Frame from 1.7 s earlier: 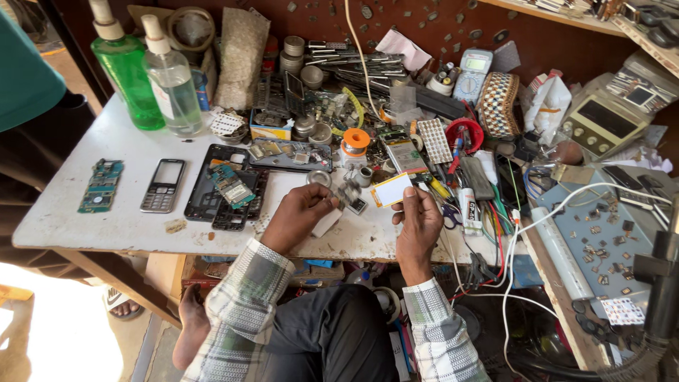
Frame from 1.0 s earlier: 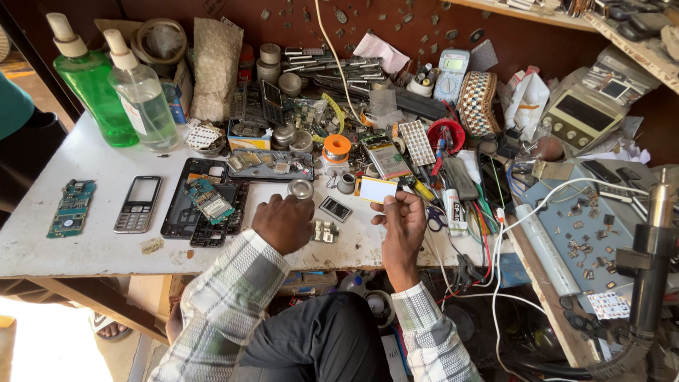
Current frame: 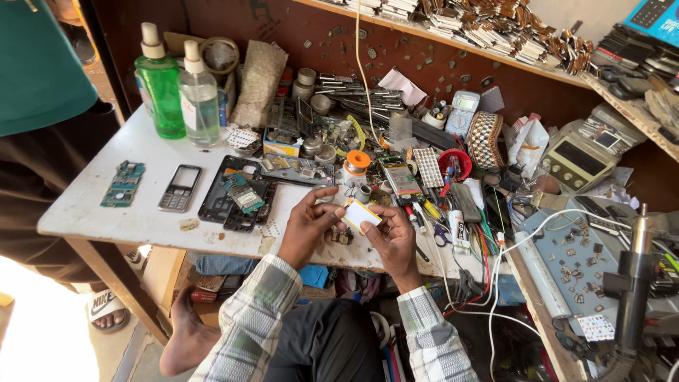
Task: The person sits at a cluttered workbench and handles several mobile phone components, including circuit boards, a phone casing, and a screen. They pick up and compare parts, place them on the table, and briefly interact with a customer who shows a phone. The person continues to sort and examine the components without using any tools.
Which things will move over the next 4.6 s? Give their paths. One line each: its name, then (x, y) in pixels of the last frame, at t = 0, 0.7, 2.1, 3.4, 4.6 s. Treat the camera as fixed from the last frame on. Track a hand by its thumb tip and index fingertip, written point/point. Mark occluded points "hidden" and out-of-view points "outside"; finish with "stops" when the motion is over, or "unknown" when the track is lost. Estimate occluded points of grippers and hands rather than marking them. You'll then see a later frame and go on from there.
white phone screen with yellow edge: (361, 216) (347, 226) (376, 214) (380, 206) (356, 221)
left hand: (340, 211)/(336, 190) (326, 221)/(323, 200) (353, 214)/(353, 213) (358, 198)/(360, 203) (351, 213)/(351, 208)
right hand: (366, 226)/(372, 210) (351, 232)/(357, 219) (385, 219)/(385, 214) (388, 212)/(388, 200) (367, 214)/(368, 215)

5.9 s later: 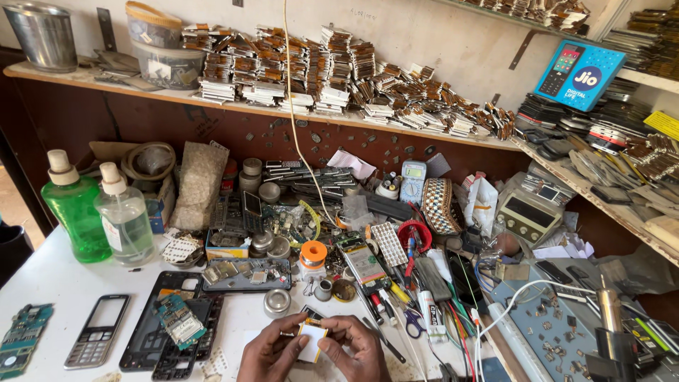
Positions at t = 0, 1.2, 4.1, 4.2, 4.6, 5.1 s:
white phone screen with yellow edge: (309, 343) (341, 364) hidden hidden (343, 361) (343, 361)
thick stack of phone screens with orange flex cables: hidden hidden (357, 37) (368, 37) (346, 186) outside
left hand: (303, 342)/(302, 317) (293, 346)/(289, 318) unknown
right hand: (324, 343)/(326, 325) (342, 354)/(344, 325) (346, 45)/(361, 9) (359, 44)/(374, 11) (359, 211)/(364, 157) outside/(357, 352)

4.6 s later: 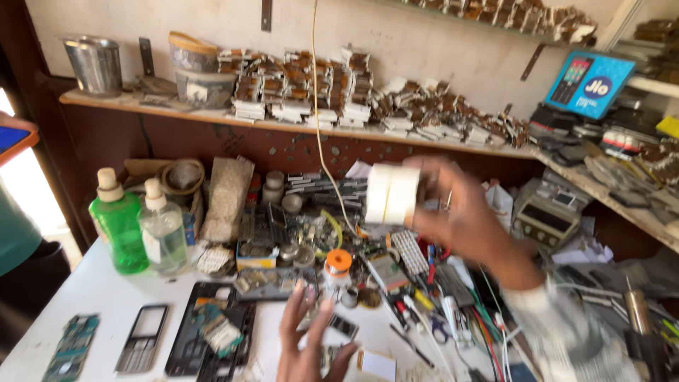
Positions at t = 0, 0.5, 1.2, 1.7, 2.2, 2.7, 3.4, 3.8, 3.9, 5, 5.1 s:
thick stack of phone screens with orange flex cables: (393, 194) outside (326, 335) (321, 339) (326, 353) (330, 353) (331, 355) (330, 353) stops
left hand: (355, 345)/(327, 304) outside/(377, 369) (334, 372)/(315, 315) (331, 375)/(311, 312) outside/(317, 326) outside/(320, 327) outside/(319, 326) stops
right hand: (408, 218)/(409, 166) outside/(431, 351) (345, 367)/(353, 338) (337, 373)/(340, 358) outside/(350, 371) outside/(352, 381) outside/(351, 363) outside/(348, 370) stops

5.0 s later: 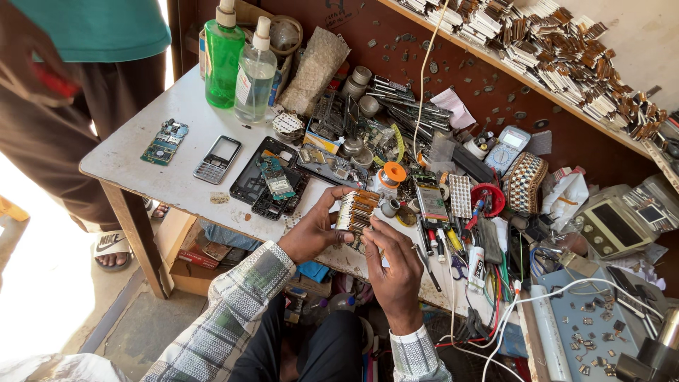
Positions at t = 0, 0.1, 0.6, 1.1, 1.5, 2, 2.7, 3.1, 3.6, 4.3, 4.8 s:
left hand: (355, 240)/(356, 191) (355, 240)/(356, 191) (355, 239)/(357, 189) (355, 238)/(356, 188) (355, 239)/(357, 190) (356, 239)/(357, 189) (345, 219)/(356, 192) (342, 205)/(350, 193) stops
right hand: (366, 242)/(369, 230) (367, 241)/(369, 230) (365, 237)/(369, 224) (363, 235)/(369, 216) (364, 237)/(369, 218) (364, 236)/(368, 216) (362, 237)/(364, 218) (355, 236)/(355, 216) (352, 234)/(383, 205) (379, 287)/(393, 263) (388, 278)/(396, 264)

